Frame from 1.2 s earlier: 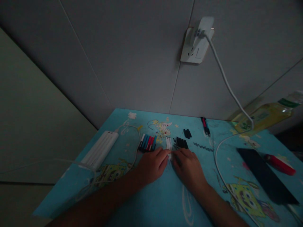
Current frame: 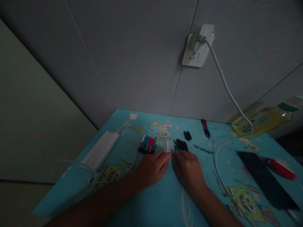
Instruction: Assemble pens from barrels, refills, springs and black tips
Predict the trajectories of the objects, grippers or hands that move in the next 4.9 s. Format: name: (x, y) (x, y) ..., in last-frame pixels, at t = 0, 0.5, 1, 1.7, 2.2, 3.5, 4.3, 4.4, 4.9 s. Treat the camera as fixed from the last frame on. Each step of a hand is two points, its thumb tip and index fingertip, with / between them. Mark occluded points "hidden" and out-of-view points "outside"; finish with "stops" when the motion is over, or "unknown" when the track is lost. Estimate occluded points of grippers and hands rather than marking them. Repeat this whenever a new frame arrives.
white pen refill: hidden hidden (165, 149) (184, 155) (183, 155) (173, 159) (171, 152) (171, 151) (172, 153)
left hand: (168, 161)/(172, 157) (168, 162)/(172, 157) (168, 157)/(171, 160) (170, 163)/(172, 162) (168, 160)/(170, 160) (170, 163)/(171, 162) (167, 156)/(168, 160) (167, 156)/(170, 155) (167, 158)/(168, 161)
right hand: (177, 158)/(175, 159) (180, 157)/(176, 153) (173, 161)/(170, 155) (187, 155)/(183, 156) (188, 156)/(183, 155) (176, 159)/(176, 162) (182, 152)/(179, 152) stops

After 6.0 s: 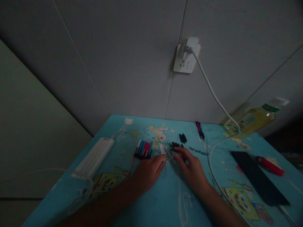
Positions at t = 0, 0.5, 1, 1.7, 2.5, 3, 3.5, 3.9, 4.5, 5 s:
white pen refill: (167, 159) (168, 155) (167, 154) (165, 152) hidden hidden hidden hidden hidden hidden
black pen grip section: hidden (183, 150) (189, 158) (173, 151) (168, 159) (166, 164) (167, 163) (169, 161) stops
left hand: (165, 164)/(168, 157) (162, 161)/(167, 157) (160, 157)/(164, 152) (161, 159)/(165, 153) (165, 164)/(164, 162) (166, 168)/(164, 164) (166, 167)/(163, 167) (164, 164)/(165, 164) (163, 163)/(167, 158) (164, 163)/(166, 160)
right hand: (177, 156)/(175, 149) (187, 154)/(187, 154) (182, 155)/(180, 150) (181, 155)/(178, 151) (176, 160)/(171, 158) (172, 165)/(171, 166) (172, 165)/(171, 165) (173, 165)/(171, 157) (173, 164)/(172, 160) (173, 164)/(173, 161)

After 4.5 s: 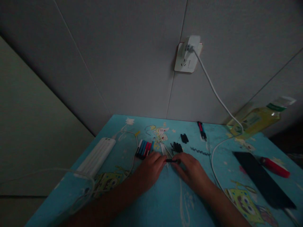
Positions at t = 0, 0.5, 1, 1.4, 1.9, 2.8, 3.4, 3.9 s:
right hand: (174, 165)/(173, 161) (174, 165)/(174, 161) (174, 166)/(173, 158) (177, 161)/(174, 156) (194, 149)/(192, 147) (178, 157)/(175, 156) (175, 162)/(174, 156) (175, 160)/(177, 169)

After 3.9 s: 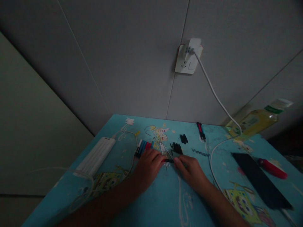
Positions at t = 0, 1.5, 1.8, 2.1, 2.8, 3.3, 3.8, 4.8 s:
red pen barrel: hidden (158, 149) (157, 148) (156, 148) (157, 149) (158, 150) (158, 148) (174, 166)
black pen grip section: (169, 161) (166, 163) (166, 160) (165, 161) (165, 163) (165, 163) (163, 167) (167, 181)
left hand: (164, 162)/(167, 160) (159, 151)/(162, 156) (158, 150)/(162, 153) (159, 151)/(165, 153) (158, 152)/(164, 154) (159, 152)/(163, 156) (160, 154)/(165, 151) (171, 175)/(172, 174)
right hand: (175, 159)/(176, 169) (168, 170)/(165, 179) (170, 166)/(165, 175) (167, 169)/(166, 177) (167, 171)/(166, 182) (166, 172)/(167, 182) (165, 172)/(162, 189) (178, 160)/(182, 144)

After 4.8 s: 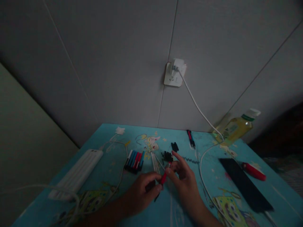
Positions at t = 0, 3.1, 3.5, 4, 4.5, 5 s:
red pen barrel: (164, 177) (194, 138) stops
right hand: (168, 170)/(172, 153) (194, 140)/(196, 139) (194, 139)/(194, 137) (169, 170)/(164, 165) (173, 179)/(167, 174) (165, 175)/(155, 165)

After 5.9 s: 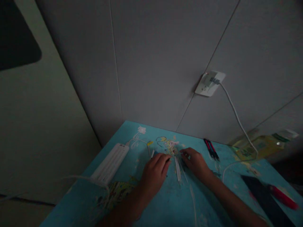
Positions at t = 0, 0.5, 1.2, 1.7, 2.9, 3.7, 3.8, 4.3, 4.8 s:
blue pen barrel: hidden (168, 169) (183, 165) (187, 171) (170, 169) (164, 168) (163, 168) (162, 165) (181, 183)
white pen refill: hidden hidden hidden hidden hidden hidden hidden (184, 170) (193, 172)
left hand: (169, 164)/(173, 159) (173, 168)/(173, 165) (176, 167)/(172, 166) (179, 174)/(177, 171) (172, 164)/(170, 157) (164, 160)/(168, 167) (164, 171)/(167, 179) (158, 149)/(161, 153) (183, 187)/(186, 182)
right hand: (184, 156)/(180, 154) (189, 189)/(184, 185) (198, 169)/(194, 165) (200, 172)/(197, 169) (186, 177)/(187, 179) (190, 178)/(190, 180) (190, 178)/(190, 181) (194, 178)/(192, 181) (193, 177)/(188, 176)

